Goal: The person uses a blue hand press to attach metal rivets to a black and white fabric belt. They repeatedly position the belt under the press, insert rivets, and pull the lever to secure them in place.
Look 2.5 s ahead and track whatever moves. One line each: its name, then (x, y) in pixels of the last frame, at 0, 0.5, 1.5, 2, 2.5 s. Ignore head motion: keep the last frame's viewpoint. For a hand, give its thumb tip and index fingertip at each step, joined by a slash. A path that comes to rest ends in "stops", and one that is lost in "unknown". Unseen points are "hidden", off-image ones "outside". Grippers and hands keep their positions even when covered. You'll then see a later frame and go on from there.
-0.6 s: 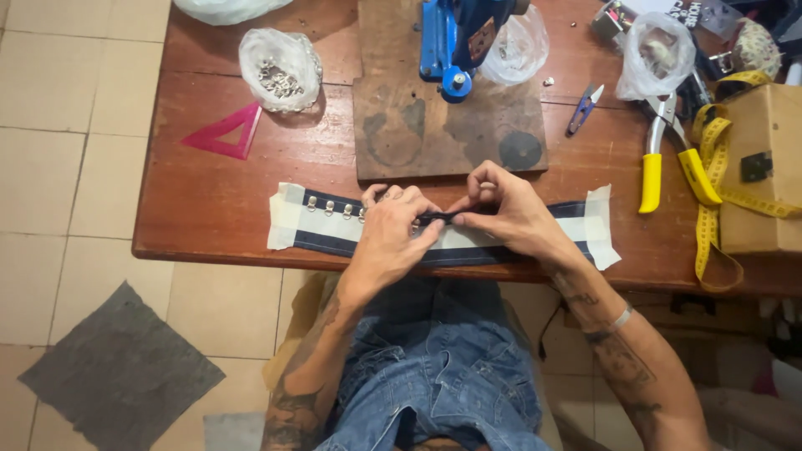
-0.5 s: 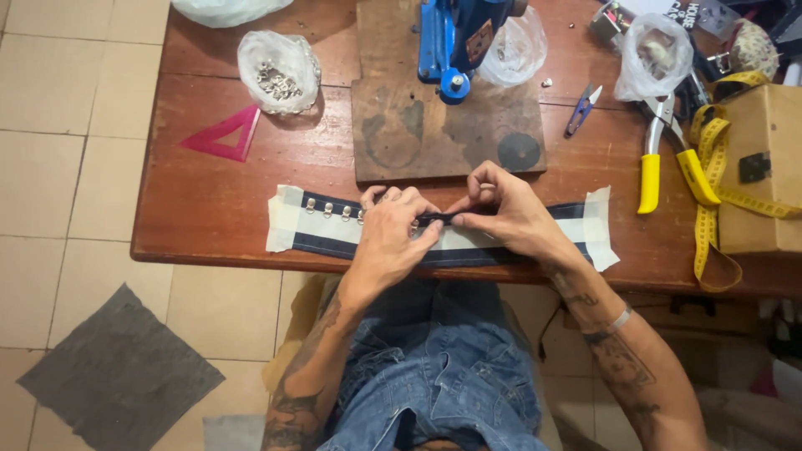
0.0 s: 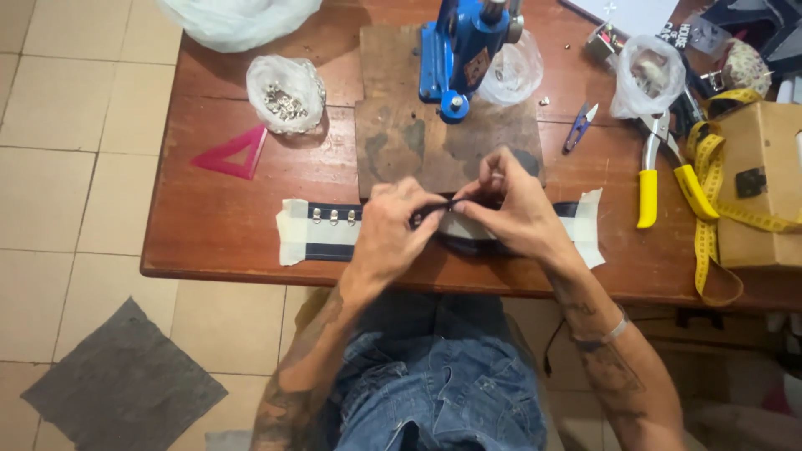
black and white fabric belt: (449, 225) (452, 129) (449, 127) (446, 124) (461, 132)
left hand: (445, 212)/(447, 204) (458, 110)/(452, 112) (463, 111)/(465, 85) (458, 109)/(455, 92) (468, 119)/(462, 101)
right hand: (459, 208)/(481, 180) (460, 102)/(507, 72) (461, 97)/(496, 69) (479, 98)/(496, 75) (304, 104)/(303, 109)

